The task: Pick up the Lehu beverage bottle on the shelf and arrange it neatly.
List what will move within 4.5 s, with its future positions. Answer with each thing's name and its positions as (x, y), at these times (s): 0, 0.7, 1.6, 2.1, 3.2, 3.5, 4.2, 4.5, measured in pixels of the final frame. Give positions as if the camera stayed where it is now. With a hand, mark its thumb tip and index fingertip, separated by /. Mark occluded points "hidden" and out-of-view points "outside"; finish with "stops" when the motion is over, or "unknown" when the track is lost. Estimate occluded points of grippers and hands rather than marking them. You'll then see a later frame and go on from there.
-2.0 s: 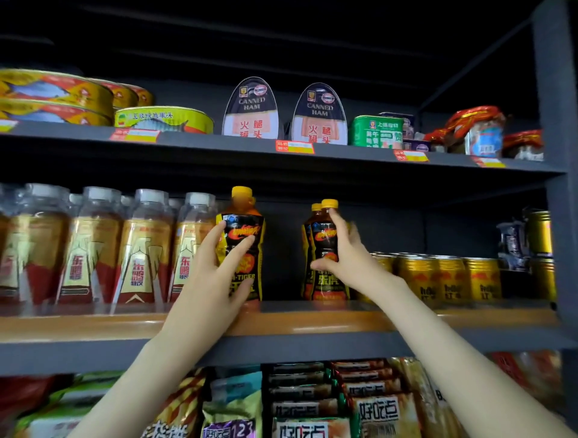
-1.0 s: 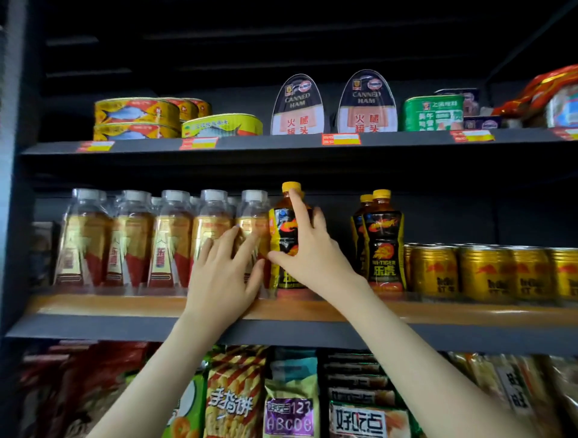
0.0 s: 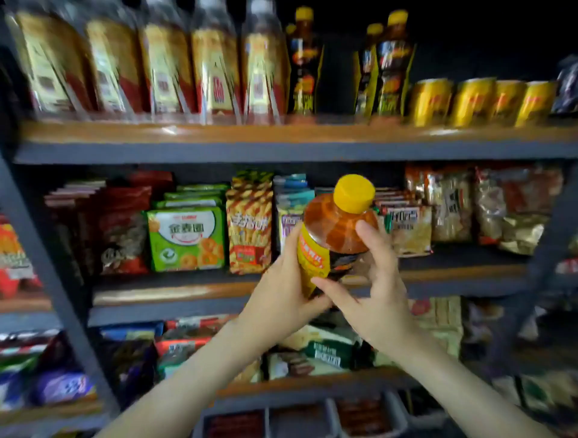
Lehu bottle with yellow cap: (334, 237) outside outside (320, 408) (438, 131) (415, 16) (345, 75) (343, 76)
left hand: (339, 290)/(308, 218) outside/(293, 435) outside/(313, 382) (344, 411)/(325, 412) (353, 174)/(340, 136) (306, 93)/(306, 69) (278, 90)/(279, 79) (280, 96)/(282, 65)
right hand: (318, 275)/(358, 219) outside/(283, 404) (308, 401)/(292, 390) (344, 369)/(329, 363) (402, 176)/(507, 79) (383, 46)/outside (327, 119)/(333, 16) (322, 114)/(334, 20)

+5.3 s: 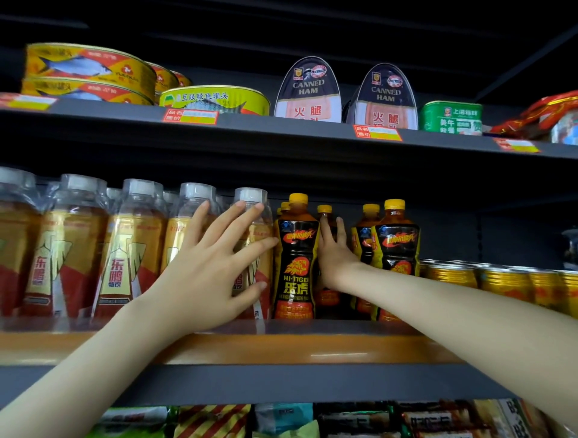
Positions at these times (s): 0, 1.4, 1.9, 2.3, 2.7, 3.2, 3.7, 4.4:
Lehu bottle with yellow cap: (296, 257) (484, 261) hidden hidden hidden hidden hidden hidden
left hand: (263, 281)/(270, 243) (351, 347)/(317, 248) unknown
right hand: (328, 274)/(315, 219) (392, 308)/(491, 146) unknown

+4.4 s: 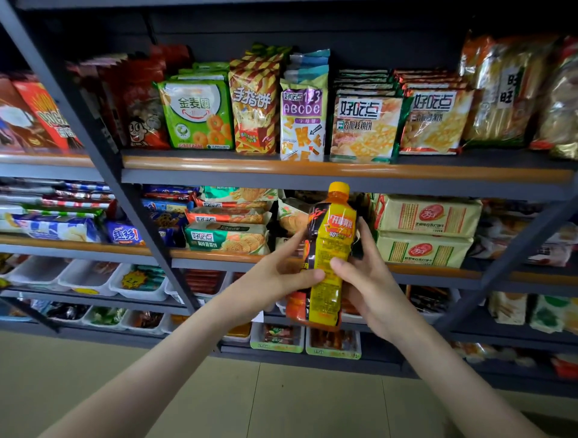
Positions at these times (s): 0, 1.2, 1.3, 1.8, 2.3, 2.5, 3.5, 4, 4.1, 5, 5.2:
Lehu bottle with yellow cap: (325, 256) outside outside outside outside outside outside stops
Lehu bottle with yellow cap: outside outside outside outside outside outside outside outside outside (323, 240) (301, 266)
left hand: (325, 273)/(318, 227) outside outside outside outside outside outside outside outside (326, 279)/(307, 232) (322, 291)/(295, 259)
right hand: (327, 265)/(351, 215) outside outside outside outside outside outside outside outside (309, 285)/(301, 245) (310, 287)/(306, 234)

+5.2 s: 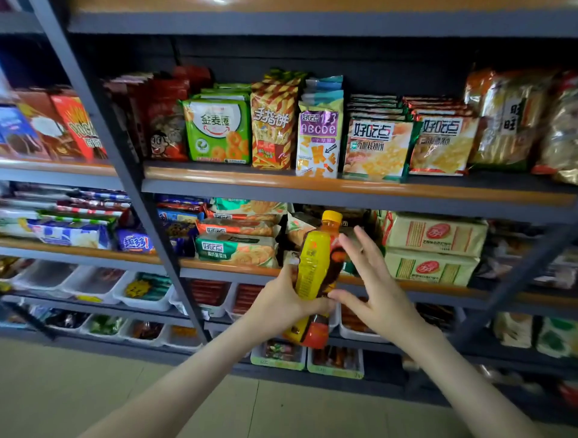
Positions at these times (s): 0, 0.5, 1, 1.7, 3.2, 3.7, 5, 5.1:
Lehu bottle with yellow cap: (316, 278) (343, 281) (344, 307) (346, 275) outside outside outside outside
left hand: (338, 303)/(310, 271) (309, 276)/(319, 319) (320, 316)/(356, 282) (351, 260)/(342, 250) outside outside outside outside
right hand: (327, 298)/(327, 247) (322, 308)/(339, 270) (358, 271)/(340, 266) (341, 291)/(343, 267) outside outside outside outside

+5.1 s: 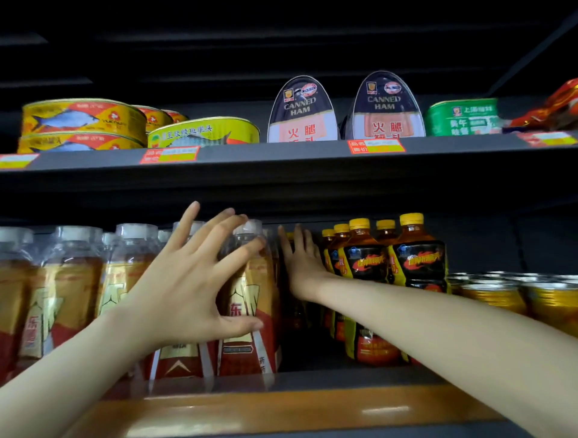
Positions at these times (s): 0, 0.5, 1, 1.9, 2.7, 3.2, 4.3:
Lehu bottle with yellow cap and short label: (295, 280) (297, 283) (300, 279) (298, 281) (312, 298) (323, 305) hidden
right hand: (297, 282)/(283, 225) (295, 284)/(284, 240) (304, 302)/(283, 253) (286, 273)/(283, 231) (314, 300)/(281, 250) (349, 332)/(303, 273) unknown

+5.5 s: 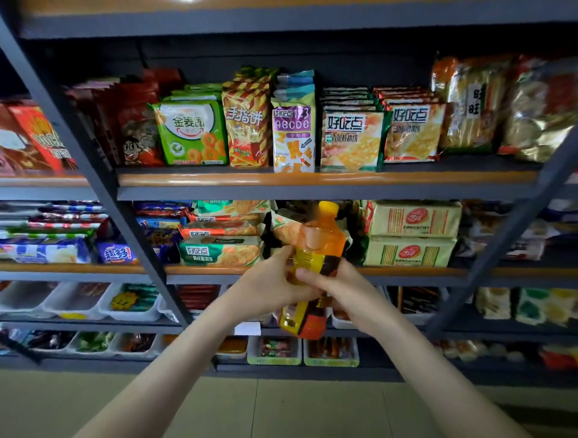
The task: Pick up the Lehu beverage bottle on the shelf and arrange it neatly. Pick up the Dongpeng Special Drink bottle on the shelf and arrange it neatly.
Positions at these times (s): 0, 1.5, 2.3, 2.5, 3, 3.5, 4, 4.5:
Lehu bottle with yellow cap and short label: (314, 269) outside outside outside outside hidden hidden hidden
left hand: (322, 288)/(312, 263) outside outside outside outside outside outside outside
right hand: (296, 270)/(297, 257) outside outside outside outside outside outside outside

